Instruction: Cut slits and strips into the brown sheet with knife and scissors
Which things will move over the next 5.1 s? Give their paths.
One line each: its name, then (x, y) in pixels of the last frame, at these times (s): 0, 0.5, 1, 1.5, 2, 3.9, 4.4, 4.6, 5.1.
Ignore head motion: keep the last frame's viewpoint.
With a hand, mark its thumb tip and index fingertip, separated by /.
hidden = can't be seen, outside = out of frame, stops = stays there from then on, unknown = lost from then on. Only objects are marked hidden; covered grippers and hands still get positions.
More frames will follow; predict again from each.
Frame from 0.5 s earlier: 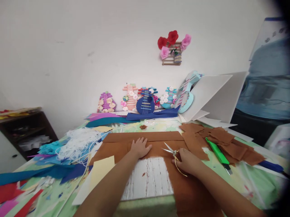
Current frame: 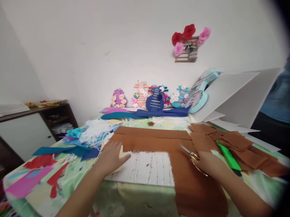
gold-handled scissors: (193, 156) (202, 142) stops
pale yellow card template: (116, 159) (115, 165) (177, 144) (182, 166) (182, 167) (184, 167) (186, 169) stops
green utility knife: (229, 157) (229, 157) (229, 157) (229, 157) (229, 157) hidden hidden (196, 140) (188, 140)
left hand: (130, 155)/(125, 144) (109, 185)/(125, 166) (183, 161)/(189, 150) (193, 202)/(185, 197) (168, 151)/(169, 147) (191, 180)/(180, 168) (190, 180)/(181, 164) (189, 180)/(182, 165) (187, 182)/(182, 165)
right hand: (193, 157)/(198, 164) (197, 144)/(199, 146) (198, 143)/(198, 134) (186, 168)/(183, 159) (181, 177)/(177, 160) unknown

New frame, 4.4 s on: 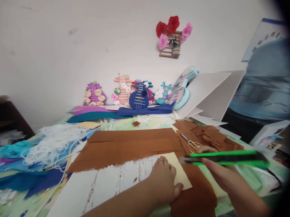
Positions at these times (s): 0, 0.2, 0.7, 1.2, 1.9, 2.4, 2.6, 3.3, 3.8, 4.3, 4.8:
green utility knife: hidden (188, 143) (178, 140) (176, 139) (178, 139) (179, 138) (179, 138) (180, 138) (181, 138) (183, 137) (183, 137)
left hand: (182, 187)/(171, 167) (182, 187)/(172, 169) (178, 188)/(171, 168) (182, 188)/(171, 167) (180, 187)/(171, 167) (179, 188)/(171, 168) (180, 188)/(171, 169) (170, 177)/(170, 171) (179, 190)/(171, 169) stops

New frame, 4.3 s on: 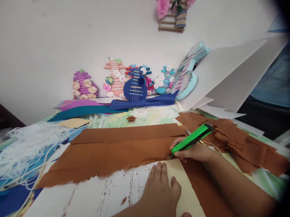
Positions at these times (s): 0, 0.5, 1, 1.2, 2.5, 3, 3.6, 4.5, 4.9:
green utility knife: (191, 140) (192, 140) (192, 142) (194, 144) (193, 139) (194, 142) (194, 141) (198, 140) (197, 138)
left hand: (188, 215)/(174, 180) (186, 216)/(175, 180) outside/(175, 180) outside/(174, 180) (172, 187)/(173, 181) (173, 190)/(175, 180) (183, 206)/(181, 175) (178, 194)/(179, 176) outside/(179, 176)
right hand: (175, 155)/(172, 150) (174, 154)/(171, 149) (171, 158)/(169, 153) (173, 159)/(169, 154) (175, 155)/(173, 149) (174, 158)/(172, 153) (177, 159)/(174, 153) (180, 157)/(176, 150) (181, 155)/(179, 148)

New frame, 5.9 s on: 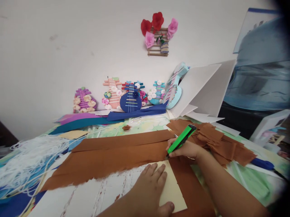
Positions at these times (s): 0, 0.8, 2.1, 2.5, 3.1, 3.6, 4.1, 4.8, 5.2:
green utility knife: (181, 140) (179, 138) (201, 151) (202, 153) (200, 150) (194, 151) (192, 154) (196, 154) (190, 152)
right hand: (171, 157)/(168, 150) (170, 155)/(168, 150) (175, 148)/(177, 152) (174, 149)/(177, 151) (176, 149)/(179, 153) (171, 154)/(175, 156) (169, 155)/(176, 160) (171, 153)/(173, 156) (169, 154)/(175, 157)

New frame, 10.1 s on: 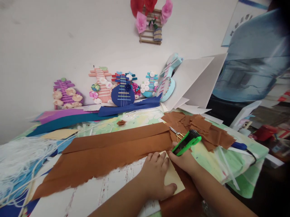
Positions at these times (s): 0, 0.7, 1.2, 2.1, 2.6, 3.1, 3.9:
left hand: (178, 187)/(170, 157) (177, 187)/(170, 159) (177, 187)/(171, 158) (177, 187)/(170, 158) (177, 188)/(172, 161) (176, 188)/(172, 162) (177, 188)/(172, 164)

